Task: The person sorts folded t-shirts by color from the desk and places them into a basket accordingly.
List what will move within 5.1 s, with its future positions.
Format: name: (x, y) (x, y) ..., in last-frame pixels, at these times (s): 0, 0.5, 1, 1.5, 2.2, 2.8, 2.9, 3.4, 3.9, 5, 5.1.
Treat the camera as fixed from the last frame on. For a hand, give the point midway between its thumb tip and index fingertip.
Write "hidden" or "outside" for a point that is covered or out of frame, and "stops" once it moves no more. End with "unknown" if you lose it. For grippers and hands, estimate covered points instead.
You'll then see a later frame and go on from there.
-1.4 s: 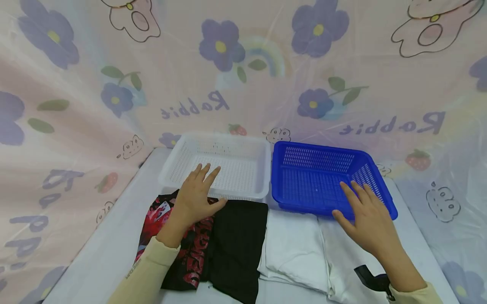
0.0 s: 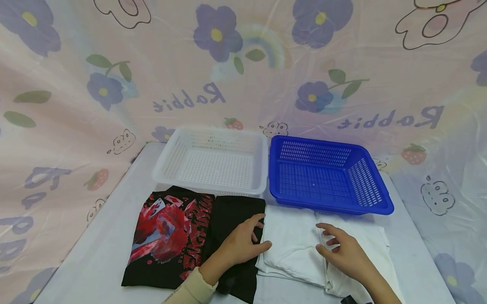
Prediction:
left hand: (271, 230) (275, 233) (275, 238) (279, 241) (282, 241) (287, 241) (286, 241) (283, 241) (287, 242) (283, 239) (284, 234)
right hand: (319, 237) (316, 239) (314, 242) (312, 242) (306, 243) (303, 244) (303, 244) (304, 240) (303, 238) (314, 244) (318, 239)

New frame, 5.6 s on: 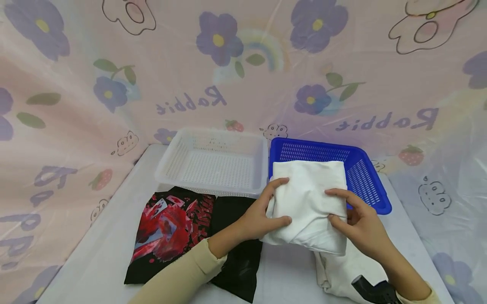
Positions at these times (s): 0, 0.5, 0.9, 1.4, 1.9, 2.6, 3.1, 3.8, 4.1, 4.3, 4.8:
small folded white t-shirt: (307, 205) (317, 172) (318, 168) (318, 172) (316, 176) (314, 182) stops
left hand: (293, 199) (306, 168) (308, 162) (309, 168) (308, 172) (304, 182) (305, 180) (323, 179) (327, 191) (329, 201) (332, 223)
right hand: (331, 205) (343, 168) (340, 164) (336, 170) (334, 172) (332, 182) (334, 181) (337, 174) (340, 181) (344, 190) (362, 220)

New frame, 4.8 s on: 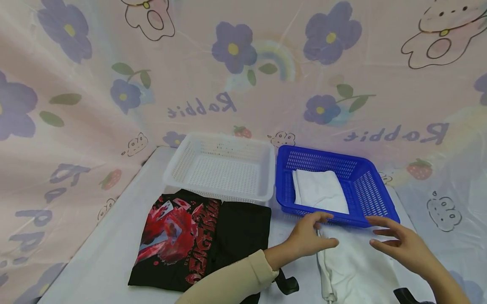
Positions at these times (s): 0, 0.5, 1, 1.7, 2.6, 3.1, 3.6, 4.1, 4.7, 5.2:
large folded white t-shirt: (360, 269) (360, 269) (359, 267) (357, 265) (358, 269) (362, 272) (363, 267) (368, 241) (354, 180) (342, 164)
left hand: (340, 233) (338, 253) (341, 261) (342, 263) (345, 267) (347, 268) (340, 258) (336, 225) (327, 168) (319, 154)
right hand: (371, 231) (381, 257) (383, 271) (373, 266) (374, 270) (381, 274) (385, 267) (390, 231) (377, 174) (361, 157)

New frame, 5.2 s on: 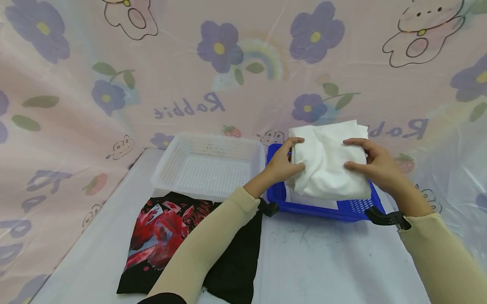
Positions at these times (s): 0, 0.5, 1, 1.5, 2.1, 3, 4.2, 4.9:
large folded white t-shirt: (329, 161) (319, 173) (314, 182) stops
left hand: (307, 153) (300, 165) (297, 175) (296, 180) (300, 174) (277, 173) (224, 216) (221, 222)
right hand: (347, 154) (335, 164) (329, 177) (329, 183) (332, 183) (327, 182) (287, 220) (263, 237)

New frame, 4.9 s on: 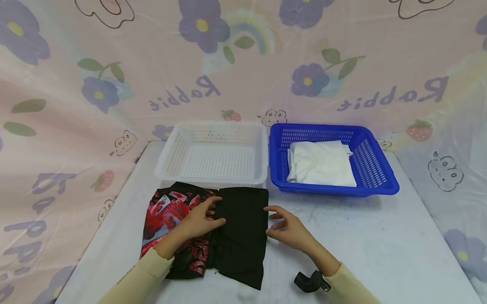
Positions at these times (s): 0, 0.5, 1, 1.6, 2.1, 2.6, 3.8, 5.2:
folded plain black t-shirt: (240, 234) (240, 234) (241, 234) (242, 235) (245, 237) (249, 242) (243, 215) (220, 143)
left hand: (225, 210) (229, 214) (231, 214) (233, 214) (237, 215) (238, 219) (234, 200) (213, 129)
right hand: (267, 222) (262, 223) (259, 223) (257, 223) (261, 226) (265, 230) (257, 201) (236, 133)

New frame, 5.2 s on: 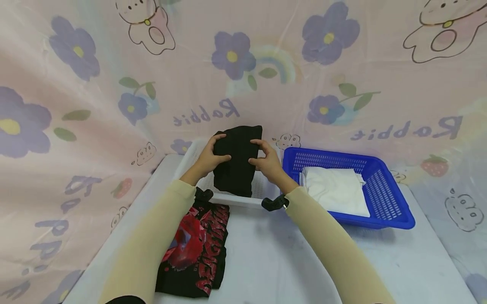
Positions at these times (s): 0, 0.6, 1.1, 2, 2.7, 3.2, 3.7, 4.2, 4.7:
folded plain black t-shirt: (236, 160) (234, 171) (234, 176) stops
left hand: (230, 145) (227, 161) (228, 167) (226, 176) (223, 169) (219, 173) (187, 205) (170, 223) (168, 232)
right hand: (252, 151) (248, 165) (248, 170) (248, 179) (248, 170) (245, 179) (238, 211) (226, 236) (218, 242)

